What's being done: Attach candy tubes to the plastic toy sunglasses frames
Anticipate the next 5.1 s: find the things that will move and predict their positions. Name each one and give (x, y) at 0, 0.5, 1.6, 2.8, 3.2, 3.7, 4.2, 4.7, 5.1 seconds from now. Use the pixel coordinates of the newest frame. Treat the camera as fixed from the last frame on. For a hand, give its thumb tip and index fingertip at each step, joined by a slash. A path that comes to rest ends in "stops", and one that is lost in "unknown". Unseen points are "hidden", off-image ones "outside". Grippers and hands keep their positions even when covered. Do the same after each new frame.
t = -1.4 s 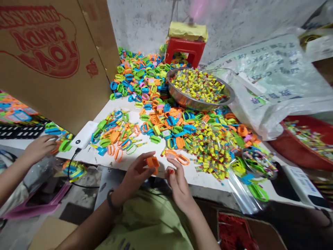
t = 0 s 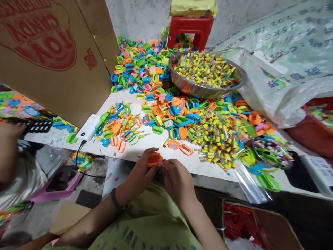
bunch of colorful toy frames with candy tubes: (118, 127) (118, 127) (122, 126) (120, 112) (118, 105) stops
heap of colorful plastic toy frames: (169, 115) (169, 115) (169, 115) (169, 115) (169, 115) (167, 106) (163, 108) (164, 111) (170, 115)
left hand: (161, 163)/(159, 151) (162, 164)/(159, 151) (125, 122)/(116, 106) (121, 124)/(117, 114) (122, 121)/(117, 110) (124, 125)/(123, 115) (125, 127)/(127, 118) stops
right hand: (166, 166)/(161, 164) (170, 165)/(165, 164) (150, 148)/(149, 134) (126, 128)/(126, 111) (122, 120)/(122, 104) (132, 103)/(132, 99) (141, 98)/(141, 92) (149, 99)/(152, 95) (165, 98)/(171, 95)

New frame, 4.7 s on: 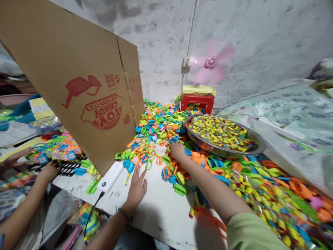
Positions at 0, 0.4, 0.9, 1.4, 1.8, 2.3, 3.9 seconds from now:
heap of colorful plastic toy frames: (183, 165) (190, 169) (182, 164) (185, 173) (187, 173) (190, 175) hidden
left hand: (143, 179)/(147, 170) (144, 180)/(148, 171) (144, 180)/(146, 172) (144, 179)/(147, 172) (144, 179)/(147, 172) (155, 179)/(155, 171) unknown
right hand: (168, 151)/(170, 147) (184, 152)/(189, 150) (166, 138)/(168, 134) (164, 160)/(159, 149) (172, 155)/(171, 150) (186, 158)/(188, 155) (190, 234)/(184, 216)

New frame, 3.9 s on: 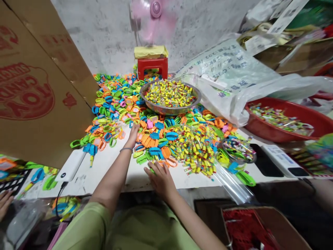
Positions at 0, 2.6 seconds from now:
right hand: (150, 177)/(144, 168) (184, 171)/(187, 176)

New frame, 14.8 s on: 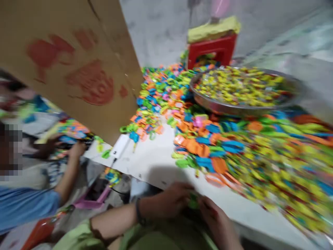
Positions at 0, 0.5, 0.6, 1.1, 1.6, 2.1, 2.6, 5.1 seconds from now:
green plastic toy frame: (193, 201) (192, 198) (191, 198) (190, 195) (185, 195) (181, 202) (182, 205) (138, 147)
yellow and red candy tube: hidden hidden hidden (209, 219) (207, 204) (194, 205) (195, 206) (148, 145)
yellow-green plastic toy frame: (178, 156) (178, 156) (178, 156) (178, 156) (178, 156) (178, 156) (178, 156) (167, 164)

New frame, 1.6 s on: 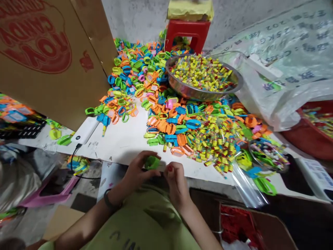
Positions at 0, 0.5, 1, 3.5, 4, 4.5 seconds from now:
green plastic toy frame: (152, 163) (149, 170) (150, 172) (109, 128) stops
yellow and red candy tube: (170, 169) (160, 172) (160, 172) (120, 126) stops
yellow-green plastic toy frame: (150, 135) (150, 135) (150, 135) (139, 142) (150, 152) (143, 155)
left hand: (161, 173)/(155, 156) (162, 179)/(158, 164) (161, 182)/(159, 166) (141, 147)/(138, 142) (149, 157)/(151, 146) (146, 160)/(147, 150)

